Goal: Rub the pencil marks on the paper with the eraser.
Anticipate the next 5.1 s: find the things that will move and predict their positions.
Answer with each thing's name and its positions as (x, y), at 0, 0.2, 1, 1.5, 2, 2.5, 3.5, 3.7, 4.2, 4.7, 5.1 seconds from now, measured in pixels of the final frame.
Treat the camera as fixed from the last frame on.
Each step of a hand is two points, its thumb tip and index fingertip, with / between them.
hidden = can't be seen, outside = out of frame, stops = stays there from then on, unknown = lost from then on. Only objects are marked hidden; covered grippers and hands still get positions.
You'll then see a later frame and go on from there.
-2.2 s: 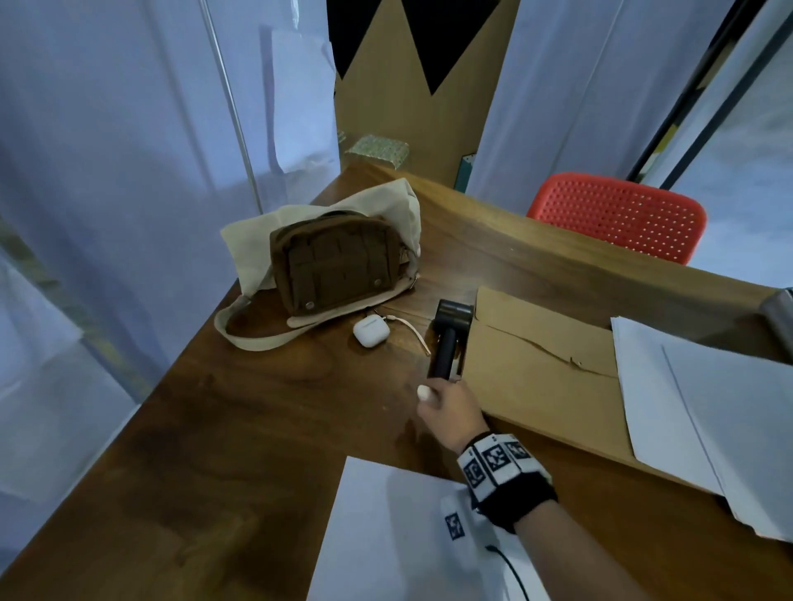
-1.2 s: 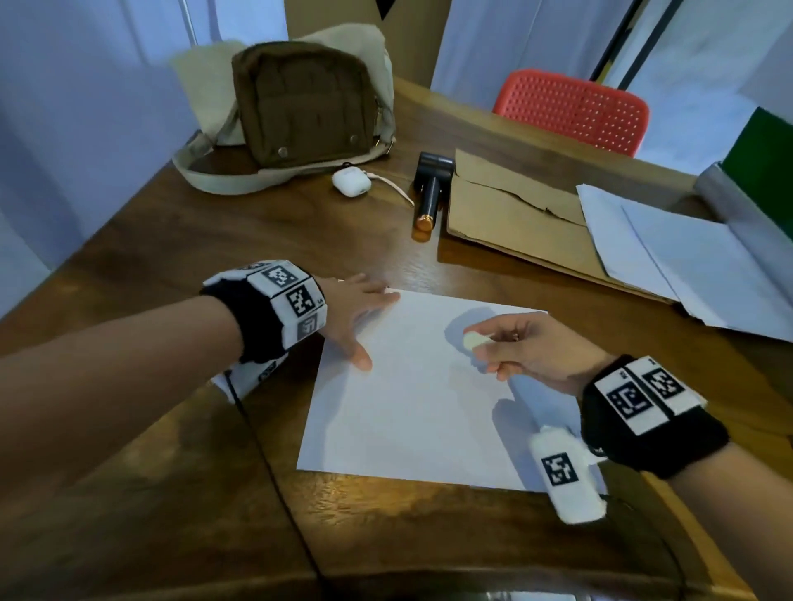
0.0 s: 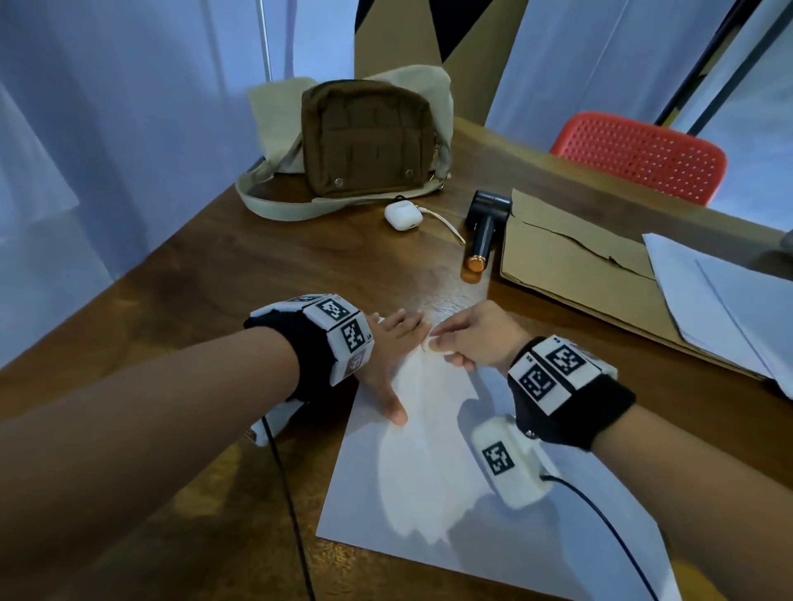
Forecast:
small white eraser: (431, 343) (417, 387) (437, 358) (449, 339) (438, 349) (441, 373) (430, 342) (415, 379) (425, 359) (435, 338) (429, 329)
left hand: (403, 419)/(431, 317) (404, 419)/(430, 318) (415, 423)/(431, 312) (408, 414)/(433, 314) (407, 414)/(431, 312) (409, 424)/(431, 321) (391, 409)/(418, 329) (390, 407)/(420, 329) (392, 408)/(421, 327) (389, 407)/(421, 326) (385, 404)/(419, 323)
right hand: (431, 343)/(429, 344) (419, 389)/(414, 390) (436, 358)/(439, 356) (443, 340)/(449, 340) (434, 353)/(437, 352) (443, 375)/(436, 362) (426, 342)/(430, 348) (415, 372)/(419, 375) (436, 347)/(424, 349) (437, 342)/(419, 347) (429, 331)/(415, 333)

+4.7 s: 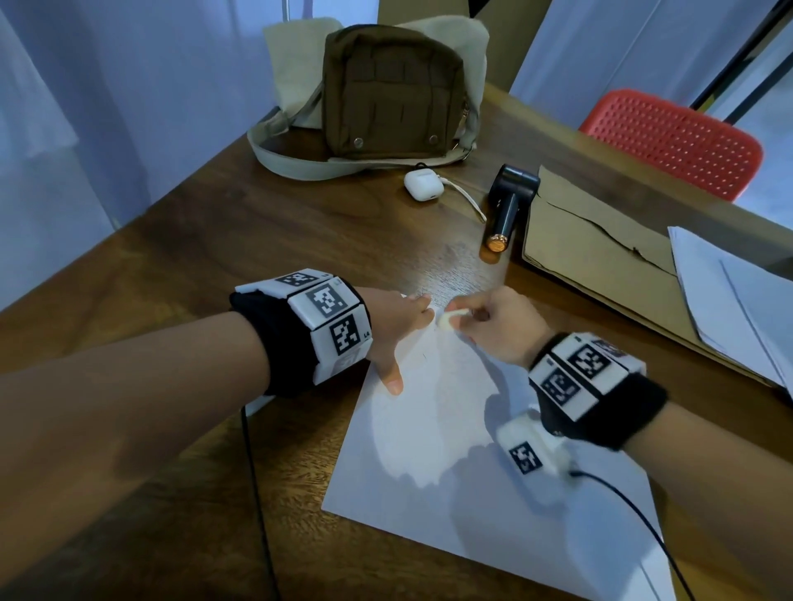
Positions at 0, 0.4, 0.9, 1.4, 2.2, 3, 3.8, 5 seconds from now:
small white eraser: (451, 318) (445, 308) (442, 320) (435, 371) (461, 327) (454, 328) (445, 327) (461, 322)
left hand: (399, 385)/(437, 304) (396, 382)/(435, 301) (400, 386)/(436, 306) (397, 386)/(434, 305) (423, 403)/(438, 300) stops
right hand: (453, 323)/(433, 326) (446, 310)/(430, 311) (442, 316)/(429, 325) (436, 370)/(421, 371) (458, 337)/(446, 341) (450, 335)/(435, 331) (441, 329)/(430, 325) (459, 323)/(443, 318)

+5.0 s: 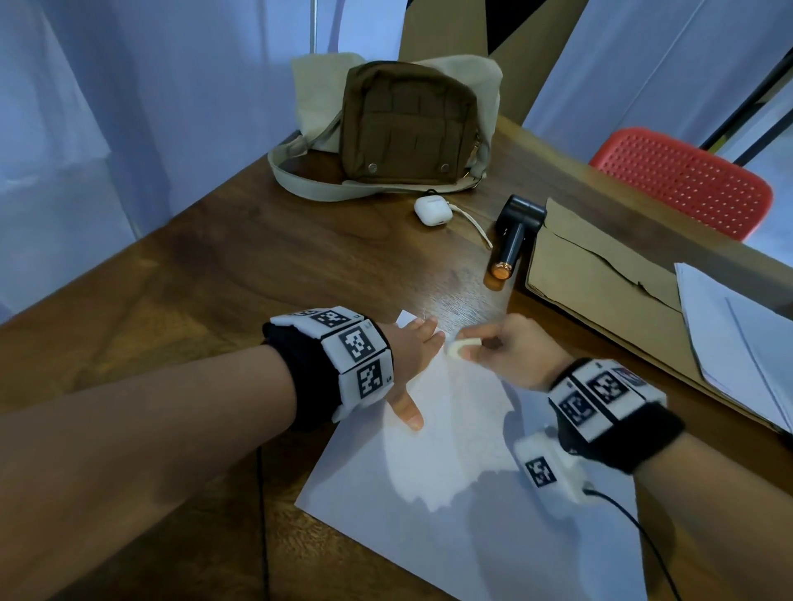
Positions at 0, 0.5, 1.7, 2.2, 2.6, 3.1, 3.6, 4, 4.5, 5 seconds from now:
small white eraser: (461, 346) (460, 339) (463, 382) (464, 344) (464, 343) (465, 342) (473, 374) (476, 365) (484, 391) (467, 344)
left hand: (417, 422)/(445, 324) (418, 423)/(446, 324) (419, 420)/(453, 329) (418, 423)/(451, 328) (418, 423)/(452, 328) (419, 422)/(452, 328) (419, 425)/(451, 328) (460, 454)/(450, 335) (425, 434)/(451, 329) unknown
right hand: (459, 347)/(443, 341) (458, 341)/(443, 344) (462, 384)/(451, 399) (460, 351)/(448, 353) (460, 351)/(447, 350) (462, 347)/(449, 346) (473, 385)/(451, 380) (476, 373)/(459, 371) (480, 394)/(460, 393) (462, 347)/(452, 345)

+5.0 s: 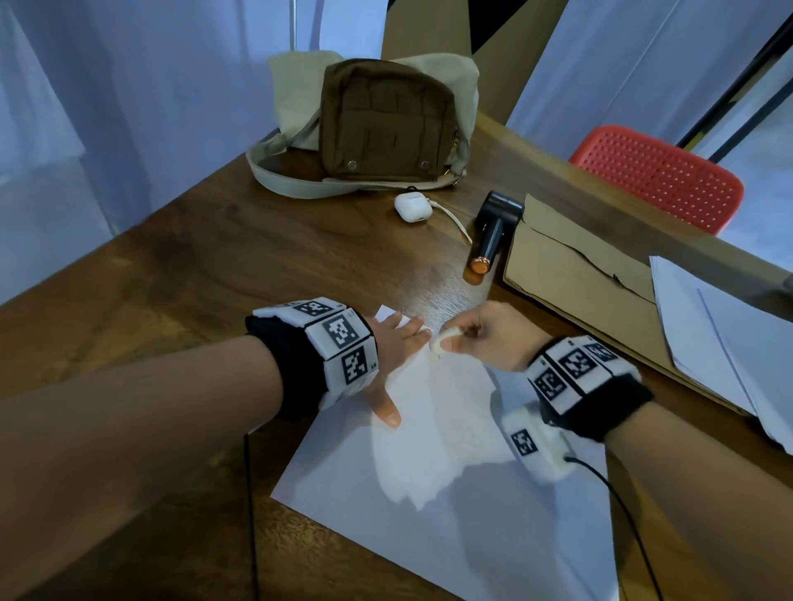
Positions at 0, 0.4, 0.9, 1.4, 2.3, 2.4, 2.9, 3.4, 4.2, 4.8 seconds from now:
small white eraser: (445, 337) (442, 349) (446, 339) (442, 336) (442, 345) (424, 380) (423, 414) (474, 396) (424, 392) (436, 333)
white paper sheet with pencil marks: (457, 451) (457, 451) (457, 451) (457, 451) (457, 451) (457, 451) (457, 451) (479, 430) (473, 436) (472, 441)
right hand: (440, 340)/(431, 339) (440, 349)/(429, 345) (441, 344)/(434, 346) (436, 339)/(432, 345) (435, 343)/(429, 360) (419, 384)/(407, 391) (421, 413)/(423, 435) (471, 388)/(473, 396) (425, 382)/(418, 387) (429, 339)/(418, 337)

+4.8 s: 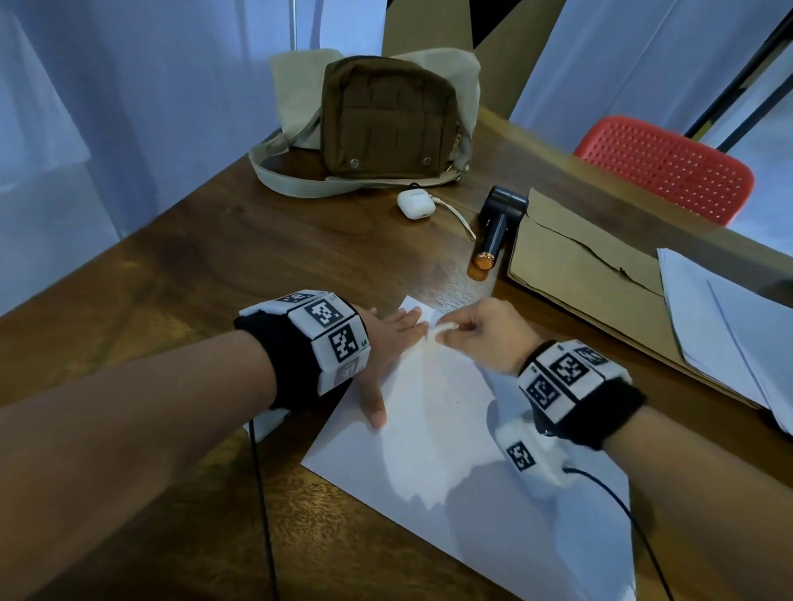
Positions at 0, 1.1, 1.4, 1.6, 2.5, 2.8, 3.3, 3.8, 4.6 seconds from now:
small white eraser: (441, 330) (422, 414) (439, 362) (436, 414) (439, 415) (438, 417) (450, 409) (492, 381) (454, 368)
right hand: (434, 336)/(423, 335) (423, 419)/(410, 420) (438, 375)/(423, 370) (437, 410)/(423, 408) (438, 414)/(429, 418) (443, 416)/(461, 447) (453, 404)/(490, 427) (497, 377)/(525, 393) (462, 361)/(482, 393)

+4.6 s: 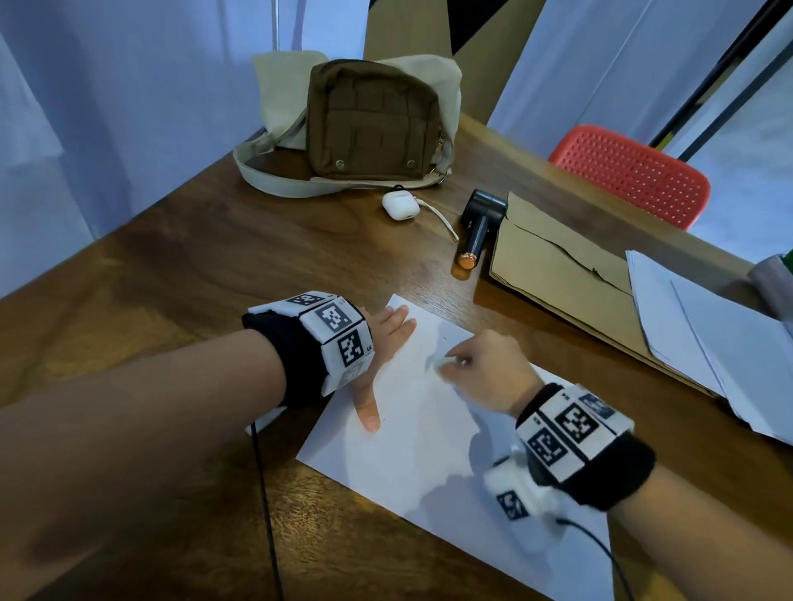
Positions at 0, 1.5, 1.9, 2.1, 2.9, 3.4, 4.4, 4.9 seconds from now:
small white eraser: (441, 363) (418, 378) (405, 377) (447, 351) (445, 370) (376, 382) (424, 331) (433, 309)
left hand: (372, 423)/(412, 313) (365, 425)/(412, 313) (367, 427)/(412, 315) (368, 425)/(413, 314) (369, 421)/(413, 315) (361, 366)/(411, 308) (358, 366)/(409, 280) (361, 367)/(411, 281)
right hand: (449, 356)/(468, 386) (415, 377)/(403, 375) (402, 375)/(386, 374) (442, 351)/(441, 358) (447, 371)/(456, 390) (387, 378)/(353, 388) (438, 328)/(422, 326) (442, 309)/(429, 304)

